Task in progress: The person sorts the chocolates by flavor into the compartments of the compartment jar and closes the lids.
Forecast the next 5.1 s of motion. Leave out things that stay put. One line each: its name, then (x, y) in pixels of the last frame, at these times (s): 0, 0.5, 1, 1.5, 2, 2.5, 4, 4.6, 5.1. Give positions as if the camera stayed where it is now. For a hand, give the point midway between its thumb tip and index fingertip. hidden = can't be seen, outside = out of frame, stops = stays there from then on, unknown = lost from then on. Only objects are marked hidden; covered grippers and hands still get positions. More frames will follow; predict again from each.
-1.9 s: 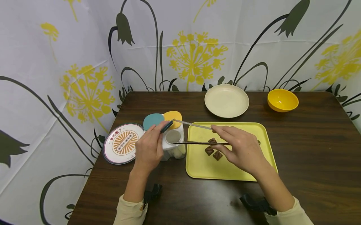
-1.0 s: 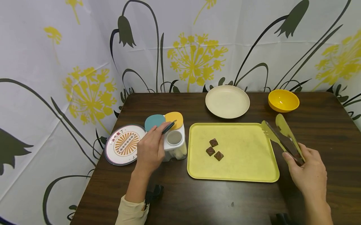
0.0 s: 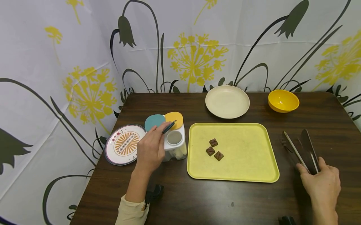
left hand: (160, 129) (160, 129) (160, 129) (161, 129) (161, 129) (165, 133) (166, 134) (165, 137) (165, 137)
right hand: (302, 160) (302, 158) (265, 138) (193, 138) (171, 134) (171, 137) (171, 142) stops

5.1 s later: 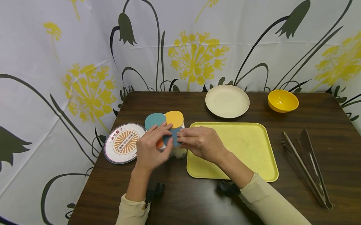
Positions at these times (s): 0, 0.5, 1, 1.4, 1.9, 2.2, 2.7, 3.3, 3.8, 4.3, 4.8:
left hand: (165, 136) (166, 139) (167, 146) (170, 146) (169, 143) (170, 142) (172, 141) (169, 137) (163, 132) stops
right hand: (172, 142) (176, 132) (176, 135) (172, 146) (171, 145) (173, 145) (174, 143) (173, 138) (183, 135) (226, 135) (289, 142)

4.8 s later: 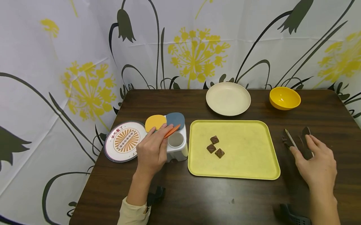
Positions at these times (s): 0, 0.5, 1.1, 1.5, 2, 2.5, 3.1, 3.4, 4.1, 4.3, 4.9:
metal tongs: (302, 145) (310, 163) (313, 159) (298, 150) (259, 148) (242, 149) (240, 150) (239, 150) (240, 149) (241, 147) (230, 144)
square brown chocolate: (214, 140) (214, 140) (214, 140) (214, 140) (214, 140) (214, 140) (214, 140) (214, 140) (216, 136) (215, 133) (234, 218)
right hand: (291, 140) (298, 154) (301, 152) (284, 143) (245, 143) (229, 147) (226, 147) (226, 148) (227, 146) (227, 145) (217, 143)

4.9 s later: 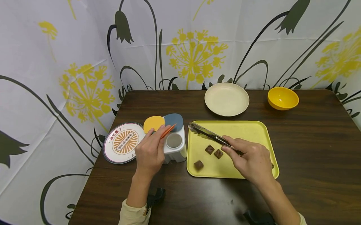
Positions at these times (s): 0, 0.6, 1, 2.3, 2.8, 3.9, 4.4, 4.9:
metal tongs: (228, 144) (241, 163) (264, 192) (262, 199) (263, 184) (214, 140) (211, 140) (218, 140)
square brown chocolate: (199, 165) (199, 165) (199, 165) (229, 206) (227, 185) (178, 138) (174, 141) hidden
right hand: (215, 143) (227, 164) (252, 192) (249, 200) (248, 184) (203, 142) (198, 142) (207, 142)

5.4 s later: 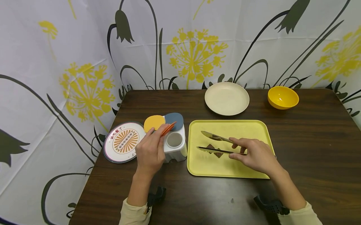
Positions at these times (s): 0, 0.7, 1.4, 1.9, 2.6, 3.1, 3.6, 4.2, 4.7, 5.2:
metal tongs: (236, 147) (236, 150) (238, 148) (237, 150) (238, 149) (238, 143) (225, 135) (197, 136) (196, 139) (204, 140)
square brown chocolate: (219, 153) (219, 153) (219, 153) (219, 153) (221, 149) (220, 142) (205, 133) (177, 135) (177, 138) hidden
right hand: (221, 147) (221, 150) (223, 148) (223, 150) (224, 148) (225, 144) (213, 136) (188, 138) (186, 140) (193, 141)

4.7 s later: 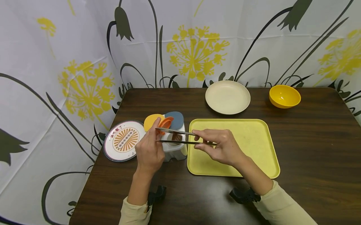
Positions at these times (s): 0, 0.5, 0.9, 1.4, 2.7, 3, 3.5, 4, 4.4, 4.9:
metal tongs: (196, 139) (204, 139) (223, 140) (237, 146) (239, 148) (240, 147) (240, 142) (224, 139) (214, 140) (212, 139)
square brown chocolate: (210, 146) (210, 146) (210, 146) (210, 146) (210, 144) (210, 142) (203, 135) (184, 136) (176, 137) (175, 137)
right hand: (187, 140) (193, 141) (211, 141) (224, 146) (225, 148) (228, 146) (227, 143) (210, 141) (201, 140) (199, 140)

